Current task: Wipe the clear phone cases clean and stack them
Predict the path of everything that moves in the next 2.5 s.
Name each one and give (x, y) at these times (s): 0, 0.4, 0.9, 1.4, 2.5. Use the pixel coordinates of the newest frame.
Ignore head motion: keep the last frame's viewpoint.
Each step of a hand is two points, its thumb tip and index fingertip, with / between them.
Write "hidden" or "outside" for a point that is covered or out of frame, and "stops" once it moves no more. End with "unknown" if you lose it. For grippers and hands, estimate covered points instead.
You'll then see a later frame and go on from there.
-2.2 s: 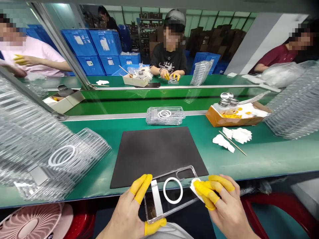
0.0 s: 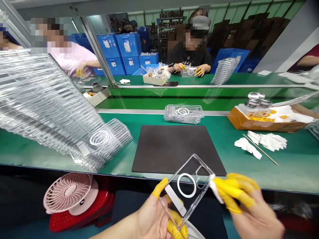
clear phone case with white ring: (187, 187) (190, 185) (187, 188) (185, 185) (189, 197)
white cleaning wipe: (214, 187) (165, 198) (190, 165) (266, 182) (248, 205)
left hand: (166, 182)/(184, 207) (167, 181)/(184, 198) (166, 183)/(182, 202) (163, 211)/(162, 177) (173, 218)/(161, 171)
right hand: (224, 194)/(224, 189) (172, 197)/(165, 201) (197, 170)/(191, 175) (266, 183)/(264, 175) (255, 210)/(254, 201)

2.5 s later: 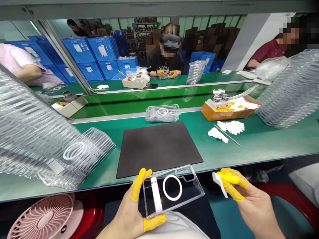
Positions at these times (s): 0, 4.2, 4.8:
clear phone case with white ring: (172, 189) (74, 147) (74, 147)
clear phone case with white ring: (163, 111) (164, 156) (160, 156)
white cleaning wipe: (219, 183) (216, 95) (158, 151)
left hand: (161, 213)/(144, 171) (146, 171)/(145, 148) (150, 180)/(142, 147)
right hand: (224, 185)/(223, 178) (217, 90)/(220, 92) (166, 152)/(159, 153)

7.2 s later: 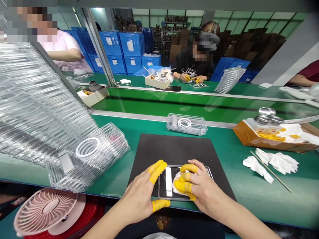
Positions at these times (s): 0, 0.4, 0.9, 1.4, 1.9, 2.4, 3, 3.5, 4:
clear phone case with white ring: (185, 183) (185, 183) (184, 183) (185, 184) (185, 184) (187, 185) (189, 184) (180, 151) (201, 220)
white cleaning wipe: (177, 184) (184, 189) (191, 171) (189, 186) (187, 184) (175, 194) (241, 182) (265, 114) (267, 121)
left hand: (164, 202)/(165, 165) (164, 201)/(165, 163) (160, 195)/(162, 166) (160, 197)/(164, 168) (161, 199)/(164, 166) (163, 201)/(165, 165) (171, 204)/(170, 168) (169, 164)/(165, 141) outside/(172, 195)
right hand: (187, 186)/(183, 194) (196, 188)/(187, 191) (201, 178)/(195, 176) (201, 184)/(192, 183) (198, 185)/(190, 187) (186, 194)/(182, 206) (250, 181)/(235, 176) (275, 118)/(276, 116) (272, 118)/(268, 119)

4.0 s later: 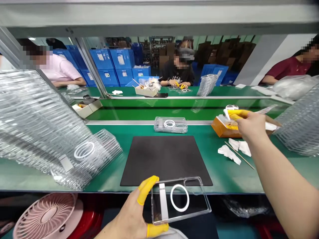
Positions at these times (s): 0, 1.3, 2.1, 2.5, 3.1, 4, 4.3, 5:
clear phone case with white ring: (180, 199) (178, 201) (182, 195) (183, 195) (182, 195) (173, 210) (173, 210) (190, 231)
white cleaning wipe: (228, 116) (173, 182) (152, 195) (155, 217) (199, 205) (188, 201) (214, 205) (241, 209)
left hand: (160, 221)/(155, 181) (165, 223)/(156, 180) (168, 218)/(158, 181) (167, 220)/(159, 182) (168, 223)/(156, 170) (155, 233)/(152, 192) (156, 229)/(153, 193) outside/(162, 195)
right hand: (230, 113)/(229, 114) (186, 187)/(176, 187) (164, 197)/(150, 195) (164, 221)/(154, 221) (210, 213)/(201, 213) (198, 210)/(188, 210) (224, 210)/(216, 206) (248, 214)/(250, 205)

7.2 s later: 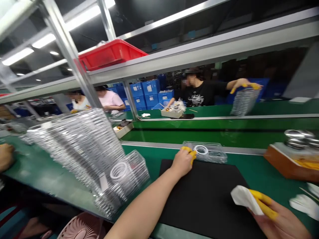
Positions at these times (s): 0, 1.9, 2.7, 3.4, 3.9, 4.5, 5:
clear phone case with white ring: (203, 150) (208, 223) (202, 221) (204, 224) (203, 227) (202, 223) (202, 221)
white cleaning wipe: (246, 199) (295, 138) (219, 222) (180, 213) (184, 215) (195, 224) (194, 219)
left hand: (197, 158)/(196, 153) outside/(178, 195) outside/(178, 193) outside/(180, 196) outside/(181, 196) outside/(180, 193) outside/(180, 193)
right hand: (252, 201)/(248, 192) (300, 133)/(308, 136) (223, 222)/(214, 218) (186, 212)/(176, 213) (188, 236)/outside (205, 226)/(195, 229) (204, 225)/(193, 229)

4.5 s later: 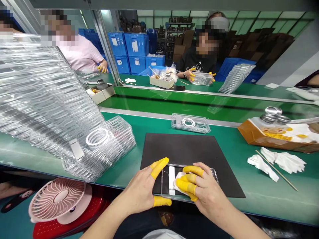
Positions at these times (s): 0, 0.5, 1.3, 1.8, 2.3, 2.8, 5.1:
clear phone case with white ring: (188, 182) (188, 181) (188, 183) (187, 182) (188, 183) (189, 182) (206, 222)
white cleaning wipe: (179, 181) (179, 178) (184, 189) (198, 172) (192, 184) (195, 176) hidden
left hand: (168, 200)/(168, 159) (167, 200)/(168, 158) (166, 200)/(168, 160) (162, 192)/(166, 163) (163, 193)/(168, 163) (165, 198)/(169, 163) outside/(179, 195)
right hand: (187, 182)/(179, 185) (187, 181)/(177, 185) (197, 191)/(187, 193) (204, 176)/(199, 175) (203, 186)/(194, 184) (199, 181)/(190, 181) unknown

